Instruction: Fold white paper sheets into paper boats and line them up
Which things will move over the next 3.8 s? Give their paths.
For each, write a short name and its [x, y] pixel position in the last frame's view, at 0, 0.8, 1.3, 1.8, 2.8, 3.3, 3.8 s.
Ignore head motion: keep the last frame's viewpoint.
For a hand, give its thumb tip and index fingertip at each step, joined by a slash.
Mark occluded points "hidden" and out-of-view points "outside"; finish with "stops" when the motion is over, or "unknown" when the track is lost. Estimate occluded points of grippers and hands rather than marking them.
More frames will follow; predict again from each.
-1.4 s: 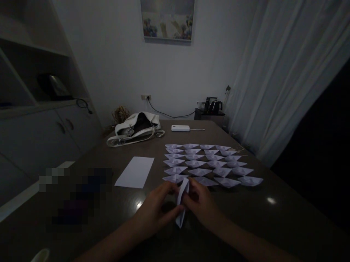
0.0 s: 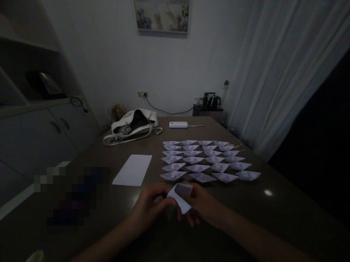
white folded paper boat: [181, 197] [175, 192] [175, 195] [178, 199] [175, 194] [177, 191] [177, 187]
left hand: [177, 198]/[177, 200] [173, 190]/[173, 181] [169, 195]/[175, 189] [173, 195]/[177, 195] [172, 192]/[175, 192] [177, 192]/[180, 191] [172, 188]/[166, 185]
right hand: [174, 192]/[173, 200] [176, 191]/[181, 195] [173, 194]/[181, 197] [177, 192]/[182, 196] [175, 194]/[174, 183] [179, 189]/[181, 182] [178, 187]/[185, 191]

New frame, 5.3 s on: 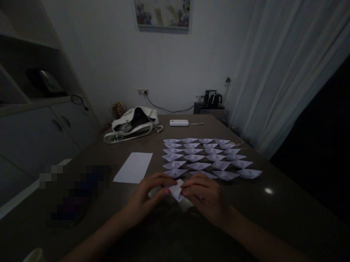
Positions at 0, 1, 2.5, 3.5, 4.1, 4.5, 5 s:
white folded paper boat: [178, 190] [177, 197] [175, 203] [175, 207] stops
left hand: [171, 191]/[177, 186] [175, 190]/[174, 193] [170, 204]/[167, 200] [167, 211]/[171, 211] [166, 209]/[169, 217] [162, 209]/[168, 217] [161, 213]/[171, 222]
right hand: [182, 192]/[179, 197] [175, 194]/[177, 188] [181, 205]/[181, 197] [182, 208]/[180, 210] [183, 210]/[183, 217] [185, 208]/[183, 214] [184, 210]/[183, 218]

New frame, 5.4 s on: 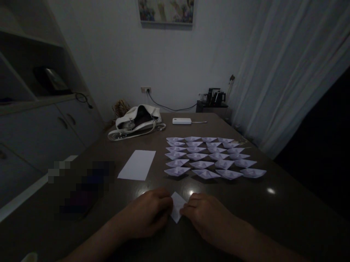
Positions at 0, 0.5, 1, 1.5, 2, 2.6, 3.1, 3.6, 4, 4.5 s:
white folded paper boat: [177, 206] [178, 206] [178, 207] [177, 207] [177, 208] [175, 209] [174, 205] [179, 215] [178, 210] [178, 209]
left hand: [166, 216]/[172, 218] [176, 223]/[177, 217] [176, 222]/[176, 219] [173, 221]/[175, 226] [174, 224]/[176, 227] [174, 218]/[170, 200] [166, 197]/[167, 203] [169, 220]/[171, 223] [171, 215]/[169, 217] [169, 211]/[170, 208]
right hand: [190, 214]/[184, 218] [188, 209]/[186, 209] [189, 212]/[191, 215] [191, 223]/[179, 209] [200, 224]/[187, 212] [181, 215]/[180, 201] [184, 204]/[179, 202] unknown

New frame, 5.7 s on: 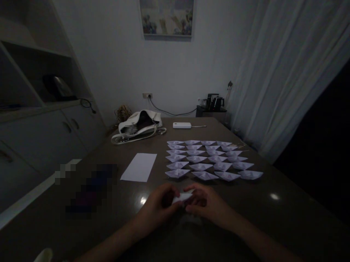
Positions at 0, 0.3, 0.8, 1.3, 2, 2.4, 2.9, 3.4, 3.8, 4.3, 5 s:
white folded paper boat: [183, 198] [190, 189] [189, 191] [194, 196] [185, 195] [185, 201] [187, 202] [186, 195] [184, 184] [189, 191] [185, 198]
left hand: [183, 204]/[181, 199] [194, 194]/[190, 192] [191, 195]/[186, 191] [192, 205]/[192, 191] [188, 194]/[182, 194] [186, 192]/[181, 197] [187, 200]/[185, 208] [181, 186]/[181, 191] [173, 176]/[171, 181] [184, 196]/[180, 199] [185, 197]/[183, 202]
right hand: [184, 207]/[184, 193] [188, 190]/[189, 185] [189, 190]/[185, 186] [190, 193]/[193, 187] [184, 199]/[191, 201] [185, 194]/[190, 204] [186, 195]/[187, 199] [193, 188]/[192, 192] [200, 179]/[199, 184] [198, 185]/[195, 191] [185, 197]/[190, 207]

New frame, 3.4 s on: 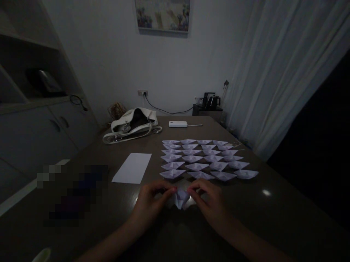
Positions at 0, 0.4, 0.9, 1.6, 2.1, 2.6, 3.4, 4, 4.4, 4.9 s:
white folded paper boat: [181, 197] [180, 186] [184, 193] [180, 200] [177, 195] [181, 196] [177, 203] [175, 204] [178, 210] [179, 201]
left hand: [177, 188]/[176, 193] [168, 177]/[166, 183] [180, 198]/[175, 201] [181, 199]/[178, 204] [177, 202]/[174, 207] [178, 193]/[178, 204] [183, 205]/[178, 201] [181, 202]/[174, 203] [180, 195]/[182, 202] [182, 193]/[177, 199]
right hand: [188, 189]/[188, 194] [196, 180]/[195, 185] [194, 187]/[190, 193] [180, 199]/[185, 209] [185, 196]/[187, 201] [182, 195]/[183, 194] [179, 202]/[181, 189] [180, 208]/[180, 191] [184, 211]/[183, 193] [179, 202]/[179, 192]

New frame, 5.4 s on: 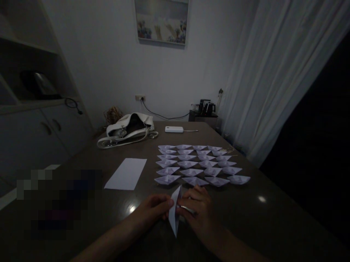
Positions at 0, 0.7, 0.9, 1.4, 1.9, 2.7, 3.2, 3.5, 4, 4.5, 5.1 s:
white folded paper boat: [174, 210] [173, 211] [173, 210] [168, 215] [171, 207] [164, 219] [150, 220] [145, 206] [148, 166] [150, 148] [147, 147]
left hand: [175, 201]/[171, 212] [175, 209]/[178, 205] [174, 209]/[177, 206] [170, 206]/[171, 206] [175, 202]/[174, 208] [170, 203]/[169, 207] [159, 197]/[157, 210] [147, 181]/[146, 198] [120, 161]/[125, 172] [128, 166]/[132, 177] [132, 199]/[133, 180]
right hand: [174, 207]/[174, 209] [173, 210]/[170, 207] [173, 211]/[171, 207] [177, 199]/[174, 197] [172, 213]/[171, 198] [177, 204]/[172, 199] [166, 206]/[164, 207] [156, 195]/[155, 196] unknown

